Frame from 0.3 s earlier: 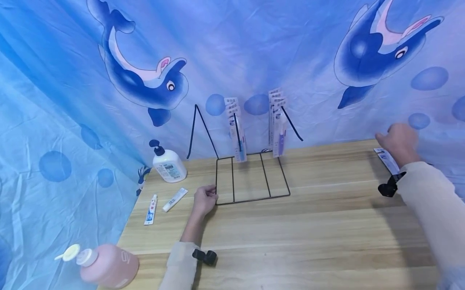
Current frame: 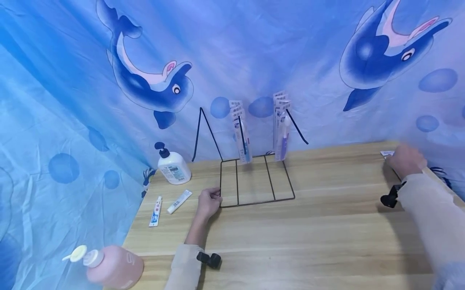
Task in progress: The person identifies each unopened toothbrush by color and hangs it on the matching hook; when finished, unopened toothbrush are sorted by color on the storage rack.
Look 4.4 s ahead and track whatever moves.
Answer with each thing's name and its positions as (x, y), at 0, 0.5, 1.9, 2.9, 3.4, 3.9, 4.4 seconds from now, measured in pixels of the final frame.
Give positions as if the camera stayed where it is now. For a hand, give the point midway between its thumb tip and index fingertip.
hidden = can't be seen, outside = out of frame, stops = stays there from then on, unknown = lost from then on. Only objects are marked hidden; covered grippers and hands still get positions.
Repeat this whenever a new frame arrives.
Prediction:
packaged blue toothbrush: (392, 161) (394, 150) (289, 156) (245, 158) (244, 142) stops
right hand: (397, 161) (399, 153) (287, 142) (240, 148) (236, 126) (243, 134) (369, 106)

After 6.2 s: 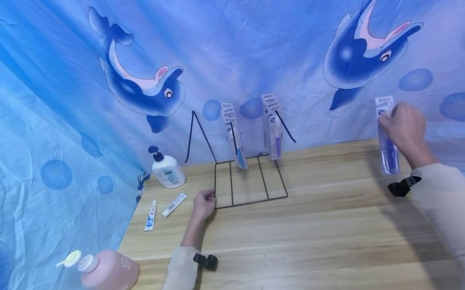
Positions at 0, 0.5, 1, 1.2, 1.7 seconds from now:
packaged purple toothbrush: (387, 137) (334, 140) (307, 163) (302, 169) (282, 151)
right hand: (387, 118) (337, 124) (309, 152) (303, 158) (285, 142)

